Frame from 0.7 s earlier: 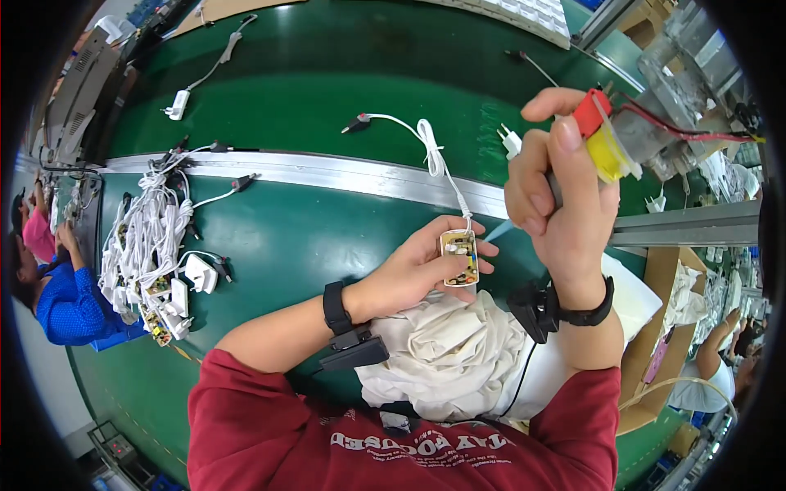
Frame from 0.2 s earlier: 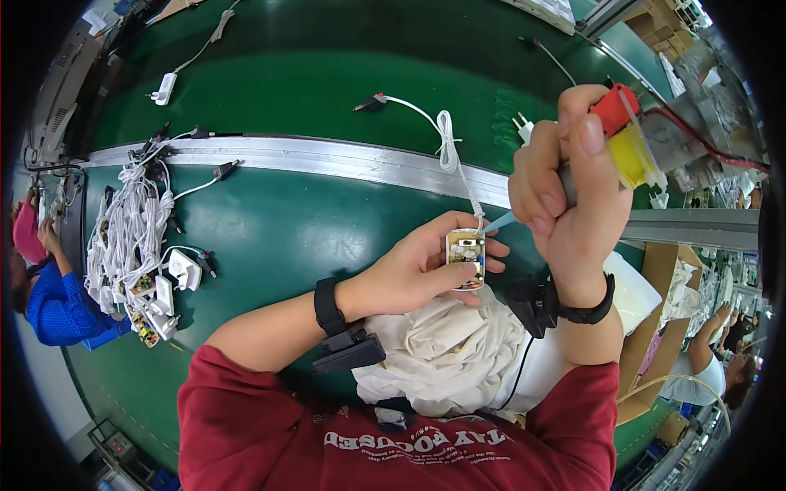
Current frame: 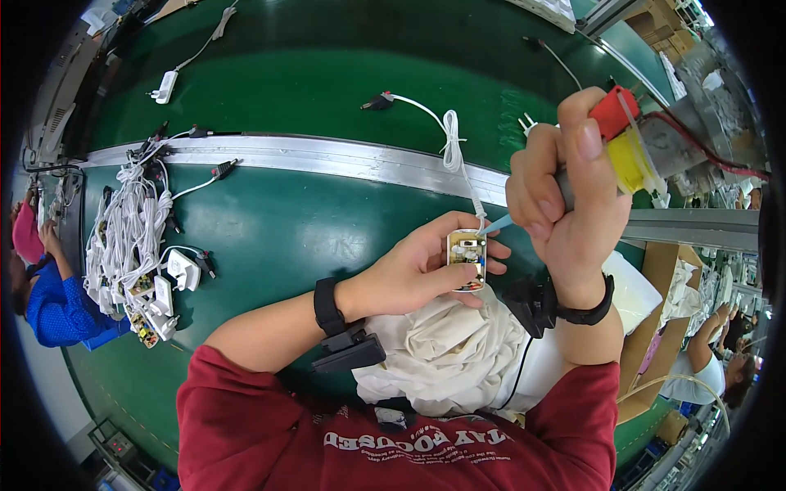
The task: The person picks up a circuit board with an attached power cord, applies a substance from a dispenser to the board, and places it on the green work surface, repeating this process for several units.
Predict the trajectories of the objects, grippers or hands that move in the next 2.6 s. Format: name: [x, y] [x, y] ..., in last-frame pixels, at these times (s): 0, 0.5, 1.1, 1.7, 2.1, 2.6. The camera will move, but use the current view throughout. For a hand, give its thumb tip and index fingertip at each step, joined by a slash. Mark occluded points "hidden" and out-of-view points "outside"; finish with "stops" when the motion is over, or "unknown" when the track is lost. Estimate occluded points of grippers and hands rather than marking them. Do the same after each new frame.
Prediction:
circuit board in white case with cord: [462, 253] [452, 237] [453, 236] [465, 244] [465, 244] [558, 83]
glue dispenser with red switch and blue nozzle: [631, 160] [635, 182] [629, 186] [612, 208] stops
right hand: [577, 119]/[564, 139] [598, 136]/[548, 126] [595, 139]/[548, 134] [560, 184]/[537, 178] [568, 169]/[533, 158] [580, 164]/[527, 141]

